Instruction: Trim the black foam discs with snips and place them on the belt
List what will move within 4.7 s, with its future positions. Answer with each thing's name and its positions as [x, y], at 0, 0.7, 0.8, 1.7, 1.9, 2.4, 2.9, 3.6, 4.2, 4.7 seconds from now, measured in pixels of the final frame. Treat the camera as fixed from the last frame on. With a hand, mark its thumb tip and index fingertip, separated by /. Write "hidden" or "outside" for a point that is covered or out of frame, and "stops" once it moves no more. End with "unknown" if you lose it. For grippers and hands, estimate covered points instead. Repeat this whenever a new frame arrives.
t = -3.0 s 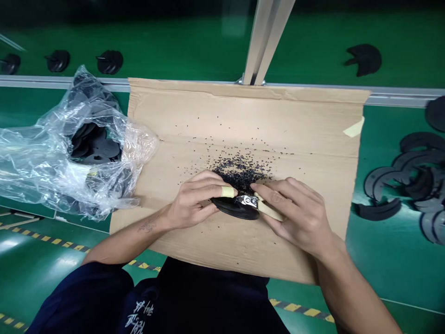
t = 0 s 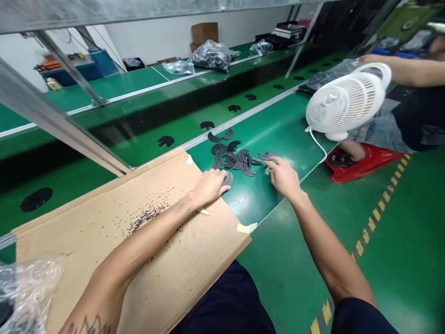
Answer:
black crescent piece with stem: [228, 179] [164, 201] [147, 211] [127, 230] [131, 231] [130, 227] [135, 229] [139, 232] [138, 240] [139, 238]
black crescent piece: [268, 170] [142, 194] [120, 202] [118, 217] [111, 225] [111, 220] [103, 239] [114, 227] [104, 233] [107, 230]
left hand: [227, 185]/[223, 180] [164, 204]/[158, 194] [144, 211]/[137, 196] [115, 229]/[115, 226] [120, 230]/[120, 226] [106, 225]/[118, 223] [115, 227]/[125, 225] [126, 231]/[129, 237] [124, 239]/[129, 242] [128, 237]/[131, 238]
right hand: [270, 168]/[260, 163] [152, 206]/[159, 199] [134, 209]/[143, 201] [125, 214]/[138, 198] [123, 223]/[137, 213] [124, 214]/[139, 211] [115, 235]/[129, 233] [126, 236]/[141, 230] [118, 238]/[135, 239] [121, 235]/[135, 238]

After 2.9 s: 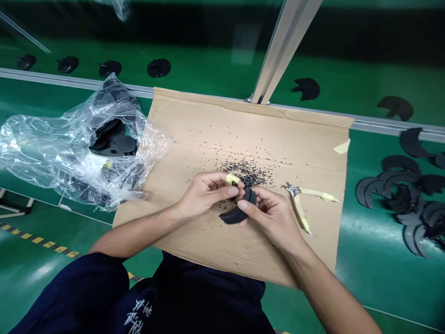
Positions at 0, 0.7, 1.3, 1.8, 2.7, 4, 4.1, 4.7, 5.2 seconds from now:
black crescent piece with stem: [235, 188] [234, 194] [235, 205] [235, 202] [236, 199] [235, 207] [236, 208] [233, 210] [227, 210]
black crescent piece: [241, 208] [251, 196] [251, 205] [253, 202] [252, 201] [249, 208] [250, 208] [247, 206] [241, 207]
left hand: [240, 187]/[238, 185] [238, 194]/[233, 199] [245, 214]/[236, 210] [244, 210]/[237, 204] [237, 206]/[233, 208] [240, 216]/[230, 207] [241, 217]/[231, 208] [235, 215]/[235, 211] [229, 214]/[226, 222]
right hand: [238, 199]/[240, 199] [241, 204]/[249, 205] [243, 209]/[248, 218] [246, 207]/[246, 215] [244, 206]/[251, 215] [241, 209]/[250, 226] [241, 209]/[249, 223] [237, 210]/[247, 218] [233, 208]/[247, 221]

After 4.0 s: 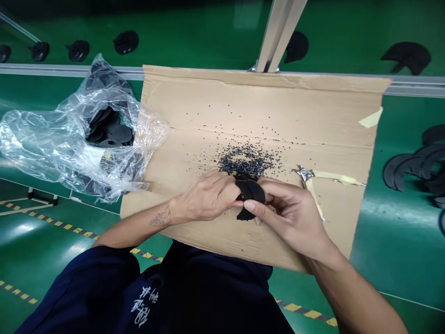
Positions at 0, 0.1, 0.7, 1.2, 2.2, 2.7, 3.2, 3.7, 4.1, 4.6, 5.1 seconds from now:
yellow-handled snips: [313, 181] [313, 181] [313, 181] [313, 181] [313, 181] [313, 181] [313, 181] [313, 181] [313, 181] [313, 181] [346, 207]
black crescent piece with stem: [238, 195] [240, 196] [237, 198] [231, 199] [241, 196] [239, 192] [242, 178] [240, 181] [252, 210] [265, 241] [265, 231]
black crescent piece: [252, 196] [253, 197] [250, 194] [245, 195] [253, 193] [253, 191] [256, 186] [256, 184] [263, 204] hidden hidden
left hand: [244, 205]/[234, 195] [245, 205]/[235, 196] [239, 203]/[240, 199] [233, 203]/[230, 211] [241, 194]/[236, 209] [240, 191]/[232, 203] [243, 189]/[240, 195] [239, 187]/[239, 181] unknown
right hand: [244, 197]/[256, 215] [244, 197]/[255, 212] [240, 198]/[252, 207] [236, 196]/[253, 210] [247, 197]/[248, 203] [241, 197]/[247, 199] [248, 191]/[251, 195] [245, 193]/[244, 189] [256, 219]/[251, 208] [379, 202]/[383, 183] [373, 234]/[379, 210]

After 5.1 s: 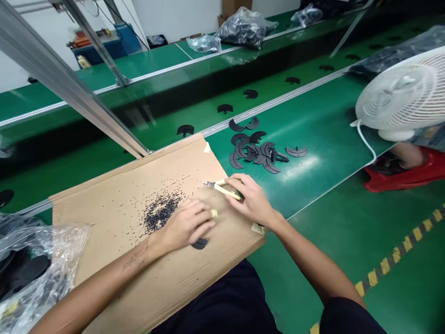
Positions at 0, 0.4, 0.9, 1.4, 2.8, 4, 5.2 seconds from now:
yellow-handled snips: [224, 187] [249, 196] [216, 183] [175, 186] [207, 217] stops
black crescent piece with stem: [200, 243] [200, 243] [200, 243] [200, 243] [200, 243] [196, 238] [200, 233]
black crescent piece: hidden [240, 163] [170, 180] [152, 204] [178, 244] [189, 228] [188, 222]
left hand: [213, 217]/[217, 211] [238, 156]/[239, 158] [177, 172]/[175, 171] [155, 184]/[158, 193] [183, 237]/[182, 228] [183, 245]/[188, 242] [193, 243]/[193, 240]
right hand: [227, 193]/[221, 181] [251, 198]/[245, 191] [220, 175]/[211, 184] [159, 234]/[170, 167] [204, 185]/[212, 203] [193, 195]/[200, 213] [198, 191]/[204, 209]

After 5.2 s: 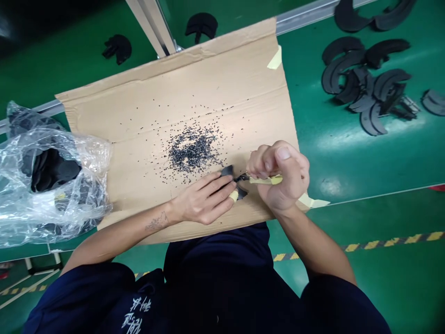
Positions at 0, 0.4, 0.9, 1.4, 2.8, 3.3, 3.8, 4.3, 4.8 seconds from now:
yellow-handled snips: [259, 179] [261, 176] [255, 178] [257, 180] [257, 182] [253, 183] [263, 174] [274, 166] [284, 157]
black crescent piece with stem: [238, 189] [237, 189] [236, 188] [237, 186] [240, 189] [238, 189] [236, 189] [204, 190] [199, 208]
black crescent piece: [229, 174] [228, 174] [227, 174] [232, 172] [231, 173] [225, 176] [226, 175] [210, 183] [206, 190]
left hand: [232, 199]/[231, 196] [229, 200]/[234, 194] [229, 200]/[233, 194] [227, 199]/[234, 194] [227, 198]/[234, 191] [235, 203]/[236, 192] [232, 199]/[238, 191] [203, 175]/[210, 163] [205, 206]/[204, 173]
right hand: [286, 140]/[272, 171] [301, 134]/[287, 165] [283, 137]/[273, 170] [284, 143]/[272, 175] [280, 153]/[269, 179] [263, 151]/[261, 176] [247, 163]/[255, 142] [243, 177]/[244, 150] [222, 178]/[226, 169]

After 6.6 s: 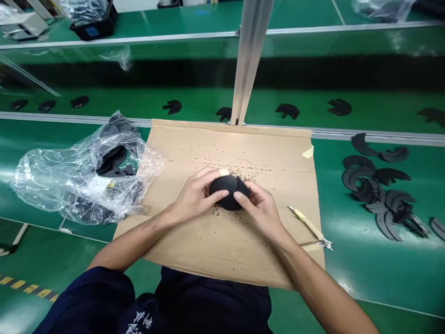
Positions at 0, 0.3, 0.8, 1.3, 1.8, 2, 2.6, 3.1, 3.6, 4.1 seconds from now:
black crescent piece with stem: [242, 191] [241, 193] [240, 197] [235, 202] [232, 208] [232, 208] [231, 208] [231, 208] [217, 221] [220, 210]
black crescent piece: [238, 189] [237, 191] [237, 193] [226, 198] [224, 203] [224, 203] [223, 204] [223, 205] [214, 219] hidden
black flat disc: [222, 190] [224, 193] [226, 198] [219, 199] [217, 206] [217, 206] [216, 209] [218, 207] [225, 211] [214, 212]
left hand: [229, 190]/[230, 174] [228, 193]/[230, 177] [230, 196]/[233, 178] [228, 203]/[229, 189] [228, 212]/[232, 196] [227, 209]/[231, 198] [229, 209]/[229, 198] [229, 215]/[231, 199] [226, 210]/[226, 210] [223, 203]/[226, 208]
right hand: [233, 191]/[233, 192] [232, 193]/[233, 196] [232, 194]/[234, 202] [232, 204]/[229, 200] [234, 207]/[227, 205] [232, 208]/[225, 205] [230, 207]/[225, 205] [230, 208]/[224, 206] [226, 212]/[224, 201] [225, 212]/[225, 210]

